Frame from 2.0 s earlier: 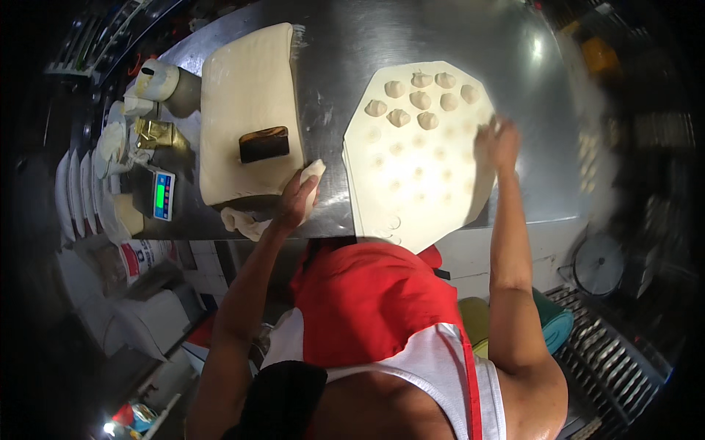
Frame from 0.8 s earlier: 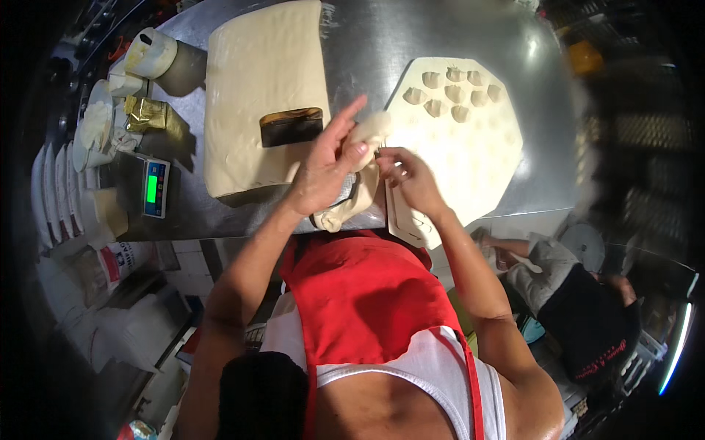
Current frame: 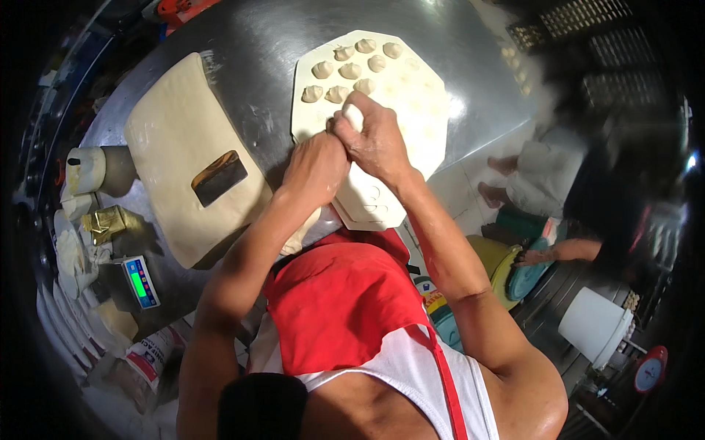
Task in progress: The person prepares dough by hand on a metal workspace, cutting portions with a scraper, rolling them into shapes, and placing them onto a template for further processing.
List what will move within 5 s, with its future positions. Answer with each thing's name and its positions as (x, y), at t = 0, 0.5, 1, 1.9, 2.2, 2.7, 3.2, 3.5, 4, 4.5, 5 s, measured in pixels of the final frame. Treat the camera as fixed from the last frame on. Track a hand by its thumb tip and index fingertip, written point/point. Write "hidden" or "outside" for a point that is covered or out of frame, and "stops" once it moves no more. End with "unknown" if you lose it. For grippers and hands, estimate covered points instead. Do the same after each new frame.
long dough strip: (312, 211) (313, 181) (312, 197) (324, 181) (318, 200) (313, 189) (322, 181) (316, 198) (297, 205) (295, 215) (299, 207)
small dough ball: (352, 114) (382, 89) stops
small dough ball: hidden hidden (356, 128) (399, 78) stops
small dough ball: hidden hidden hidden hidden (365, 135) (407, 94) (405, 63) stops
small dough ball: hidden hidden hidden hidden hidden hidden hidden (350, 149) (321, 129) (310, 121) (310, 121)
small dough ball: hidden hidden hidden hidden hidden hidden hidden hidden hidden (303, 160) (323, 165)
left hand: (345, 153)/(332, 149) (332, 130)/(327, 102) (347, 138)/(338, 138) (352, 134)/(341, 109) (356, 151)/(347, 147) (343, 133)/(332, 123) (340, 148)/(324, 120) (344, 165)/(338, 169) (292, 155)/(282, 147) (301, 172)/(289, 150) (329, 164)/(323, 158)
right hand: (334, 122)/(341, 125) (384, 89)/(388, 87) (339, 128)/(357, 126) (370, 105)/(370, 99) (353, 131)/(366, 129) (399, 92)/(392, 90) (355, 124)/(352, 113) (338, 157)/(351, 150) (321, 132)/(321, 127) (292, 165)/(294, 153) (302, 168)/(307, 168)

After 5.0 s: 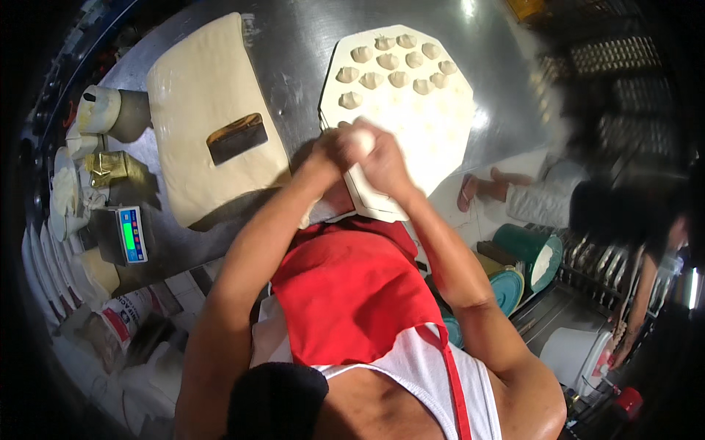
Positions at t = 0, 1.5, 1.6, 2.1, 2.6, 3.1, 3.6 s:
long dough strip: (319, 181) (322, 168) (352, 141) (342, 150) (337, 178) (356, 162) (356, 170)
small dough ball: (362, 141) (382, 112) stops
small dough ball: hidden (359, 150) (401, 113) (401, 103) stops
small dough ball: hidden hidden hidden (360, 133) (372, 158) (425, 113) (425, 113)
left hand: (360, 146)/(354, 140) (355, 143)/(346, 132) (362, 141)/(352, 130) (347, 152)/(347, 135) (371, 145)/(362, 138) (362, 151)/(362, 124) (375, 160)/(364, 154)
right hand: (341, 138)/(344, 141) (339, 149)/(346, 144) (394, 114)/(395, 110) (353, 130)/(355, 124) (356, 151)/(362, 152) (393, 127)/(395, 119) (370, 131)/(382, 134)

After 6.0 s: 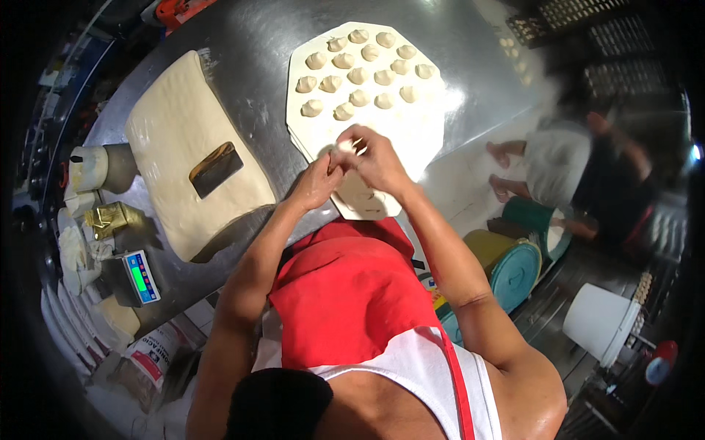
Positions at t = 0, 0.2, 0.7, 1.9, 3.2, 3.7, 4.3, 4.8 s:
long dough strip: (334, 159) (339, 179) (333, 154) (200, 263) (243, 233) (278, 225) (301, 192) (303, 196)
small dough ball: (346, 147) (361, 157) (414, 104) (425, 98) stops
small dough ball: hidden hidden hidden hidden hidden (284, 205) (327, 145) (323, 131)
left hand: (345, 162)/(341, 157) (356, 169)/(353, 167) (342, 152)/(333, 142) (204, 276)/(186, 269) (252, 244)/(219, 222) (288, 221)/(284, 217) (305, 194)/(299, 177) (308, 190)/(300, 176)
right hand: (338, 151)/(344, 140) (345, 156)/(362, 155) (405, 105)/(402, 103) (389, 127)/(385, 125) (241, 246)/(230, 218) (265, 216)/(283, 207) (322, 148)/(323, 143) (303, 181)/(302, 164)

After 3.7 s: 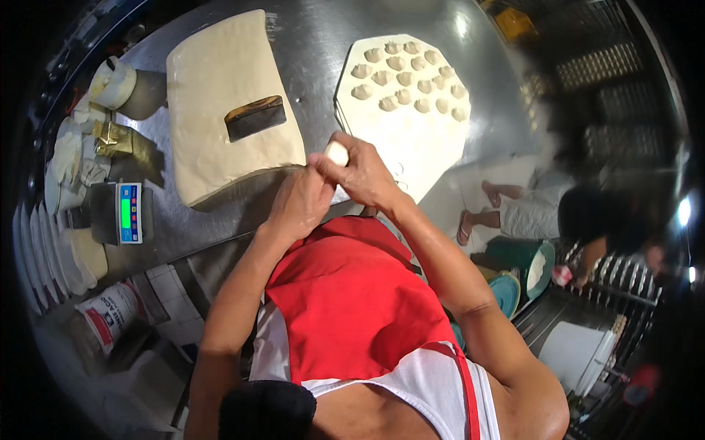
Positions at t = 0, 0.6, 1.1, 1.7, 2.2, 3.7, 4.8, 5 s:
dough scraper with wooden handle: (254, 118) (254, 118) (254, 118) (254, 118) (254, 118) (254, 118) (178, 189) (188, 202)
long dough strip: (319, 176) (333, 164) (343, 161) (330, 159) (353, 152) (287, 178) hidden hidden
small dough ball: (337, 154) (377, 122) (374, 99) stops
small dough ball: hidden hidden (354, 138) (366, 138) (412, 117) hidden hidden hidden
left hand: (330, 174)/(323, 173) (338, 165)/(333, 150) (348, 158)/(340, 146) (362, 157)/(355, 155) (354, 158)/(346, 130) (294, 177)/(276, 175) (203, 187)/(196, 195) (205, 192)/(196, 198)
right hand: (315, 158)/(331, 159) (373, 123)/(372, 121) (351, 144)/(352, 131) (348, 142)/(354, 144) (399, 125)/(404, 117) (403, 99)/(403, 90) (190, 180)/(158, 183) (180, 192)/(155, 203)

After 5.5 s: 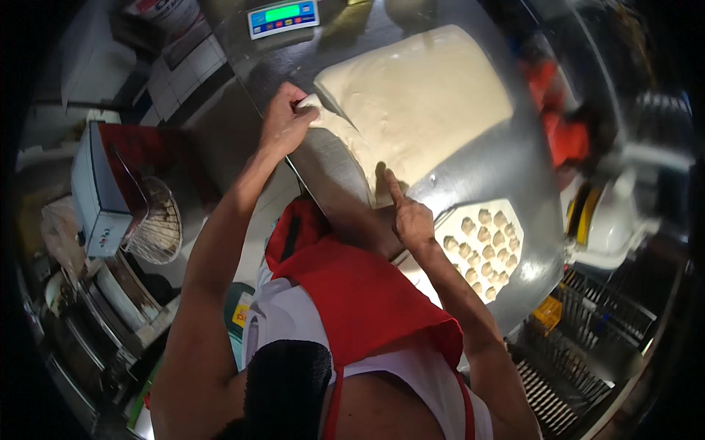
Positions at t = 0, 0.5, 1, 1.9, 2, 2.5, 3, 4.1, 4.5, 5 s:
dough scraper with wooden handle: (394, 196) (406, 170) (397, 94) stops
long dough strip: (342, 132) (347, 141) (343, 145) (325, 179) (332, 191) (349, 197) (373, 198) (352, 192) (372, 207) (380, 222)
left hand: (314, 109)/(305, 99) (318, 118)/(325, 104) (337, 151)/(346, 130) (332, 209)/(343, 198) (334, 198)/(331, 193) (348, 193)/(332, 184) outside/(369, 432) (294, 421)/(311, 402) (396, 254)/(420, 226) (397, 255)/(389, 247)
right hand: (401, 210)/(392, 171) (408, 184)/(436, 153) (362, 186)/(352, 187) (372, 209)/(413, 210) (395, 189)/(436, 195) (371, 257)/(382, 251) (392, 264)/(405, 256) (367, 260)/(385, 257) (411, 255)/(422, 245) (424, 252)/(420, 255)

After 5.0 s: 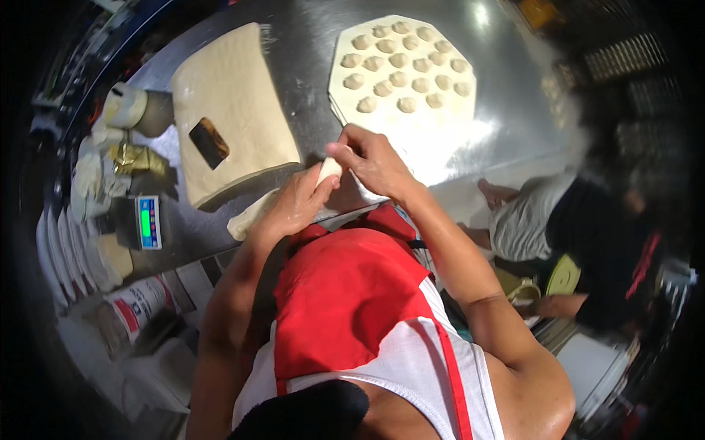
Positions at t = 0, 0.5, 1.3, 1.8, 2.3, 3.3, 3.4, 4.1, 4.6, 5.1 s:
long dough strip: (289, 192) (286, 192) (296, 186) (303, 186) (296, 188) (316, 181) (320, 176) (320, 173) (308, 187) (315, 179)
small dough ball: hidden (317, 194) (393, 121) stops
small dough ball: hidden hidden (356, 151) (410, 136) (419, 127) stops
small dough ball: hidden hidden hidden hidden (338, 156) (442, 123) stops
small dough ball: hidden hidden hidden hidden hidden hidden hidden (352, 160) (456, 112) (459, 109)
left hand: (333, 181)/(333, 183) (352, 162)/(347, 153) (348, 169)/(345, 172) (352, 159)/(345, 153) (336, 166)/(333, 153) (337, 170)/(334, 146) (340, 172)/(337, 145) (369, 157)/(363, 151) (321, 142)/(322, 152) (328, 136)/(328, 147)
right hand: (329, 154)/(341, 156) (314, 179)/(324, 175) (346, 146)/(362, 143) (393, 140)/(398, 135) (334, 165)/(336, 152) (430, 129)/(439, 121) (391, 141)/(399, 133) (346, 143)/(352, 141) (459, 115)/(465, 114) (409, 181)/(429, 188)

